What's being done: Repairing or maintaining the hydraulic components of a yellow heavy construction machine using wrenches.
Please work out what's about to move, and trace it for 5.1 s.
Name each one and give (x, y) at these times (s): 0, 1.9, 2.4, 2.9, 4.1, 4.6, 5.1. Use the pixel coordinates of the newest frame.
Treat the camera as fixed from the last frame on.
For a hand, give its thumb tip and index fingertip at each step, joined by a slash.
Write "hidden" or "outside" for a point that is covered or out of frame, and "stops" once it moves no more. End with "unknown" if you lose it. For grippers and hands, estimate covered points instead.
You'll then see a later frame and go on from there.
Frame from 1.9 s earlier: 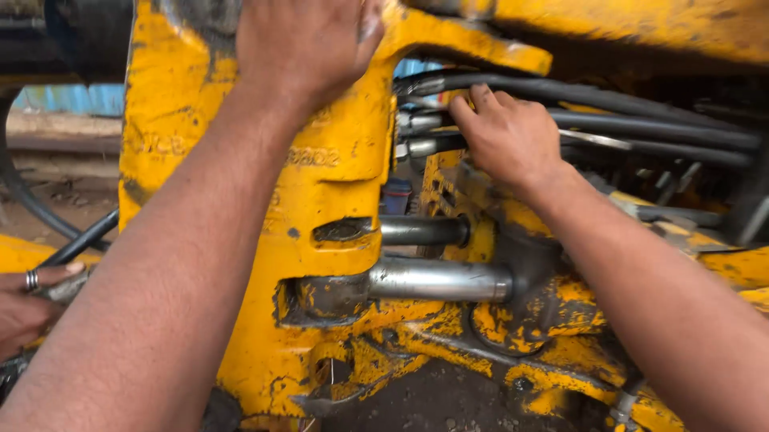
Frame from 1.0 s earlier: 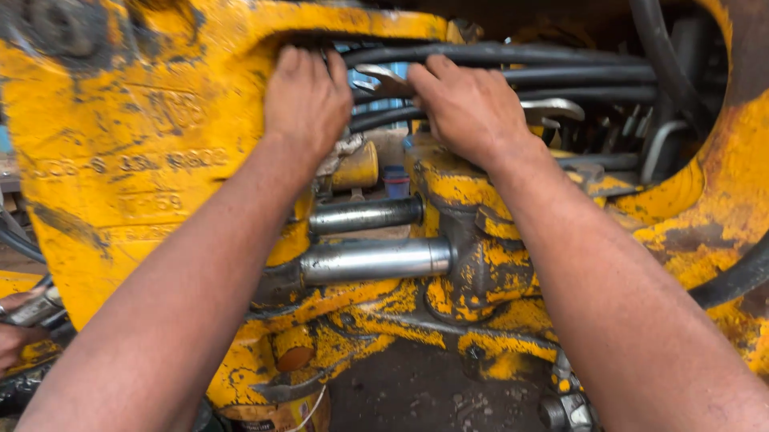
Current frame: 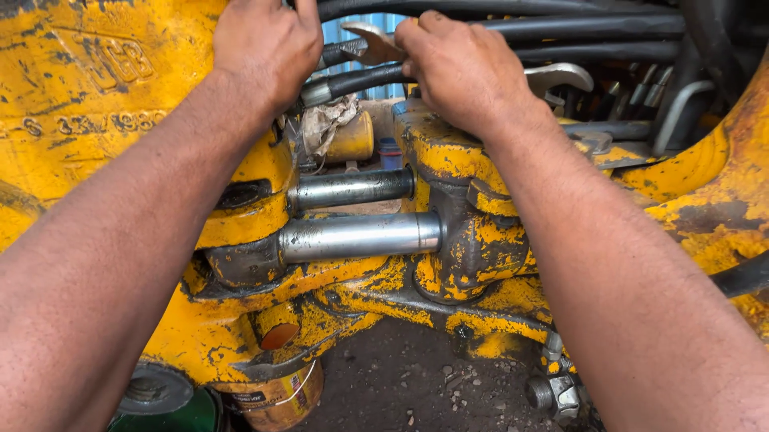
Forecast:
large double open-ended steel wrench: (466, 64) (463, 67) (463, 75) (478, 64) (306, 6) (353, 127) (378, 52)
left hand: (289, 40)/(291, 2) (295, 44)/(302, 16) unknown
right hand: (406, 61)/(407, 37) (406, 62)/(406, 42) (407, 65)/(406, 46) (411, 64)/(411, 50) (258, 58)/(275, 53) (329, 120)/(325, 107) (305, 57)/(314, 46)

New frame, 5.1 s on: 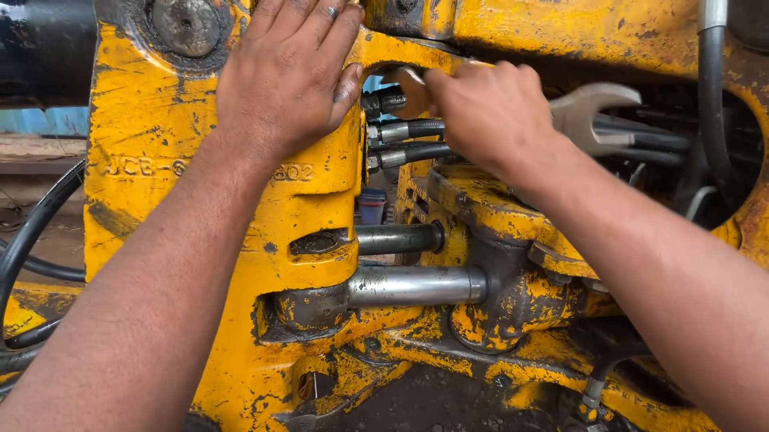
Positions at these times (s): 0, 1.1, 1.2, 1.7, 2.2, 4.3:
large double open-ended steel wrench: (507, 108) (444, 155) (476, 164) (478, 89) hidden hidden
left hand: (348, 71)/(344, 13) (365, 68)/(353, 32) (358, 72)/(354, 19) (357, 74)/(352, 11) (212, 134)/(196, 140) (150, 394)/(144, 381)
right hand: (440, 104)/(442, 95) (420, 131)/(422, 123) (437, 138)/(439, 127) (404, 100)/(409, 89) unknown

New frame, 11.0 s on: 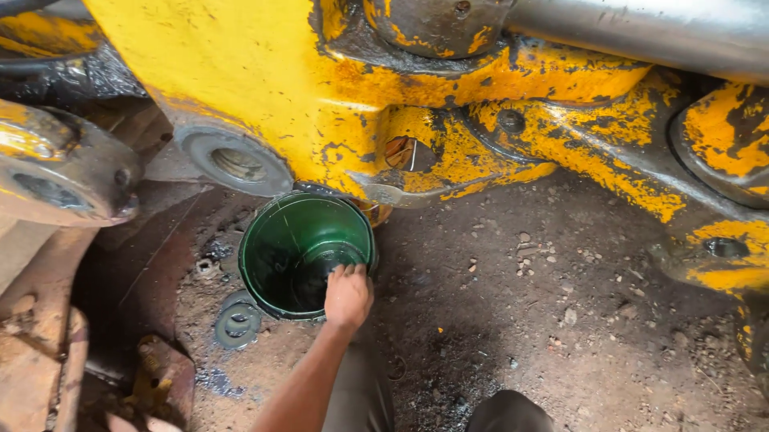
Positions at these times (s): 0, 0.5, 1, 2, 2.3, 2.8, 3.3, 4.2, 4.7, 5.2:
green plastic bucket: (306, 256) (322, 249) (283, 336) hidden hidden hidden hidden hidden hidden hidden
left hand: (369, 278)/(364, 274) (389, 281)/(370, 264) (381, 124)/(392, 67) unknown

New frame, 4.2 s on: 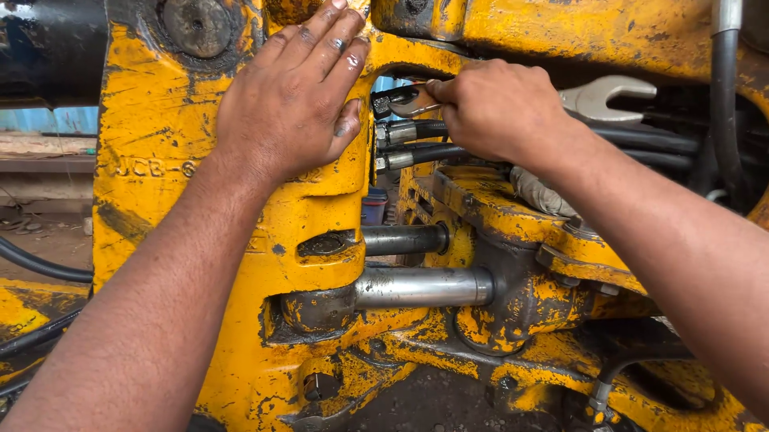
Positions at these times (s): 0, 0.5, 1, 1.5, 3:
large double open-ended steel wrench: (519, 101) (522, 77) (480, 124) (496, 97) (492, 99)
right hand: (454, 105)/(431, 90) (460, 100)/(463, 94) (428, 122)/(428, 118) (443, 104)/(439, 107) (431, 108)/(433, 101)

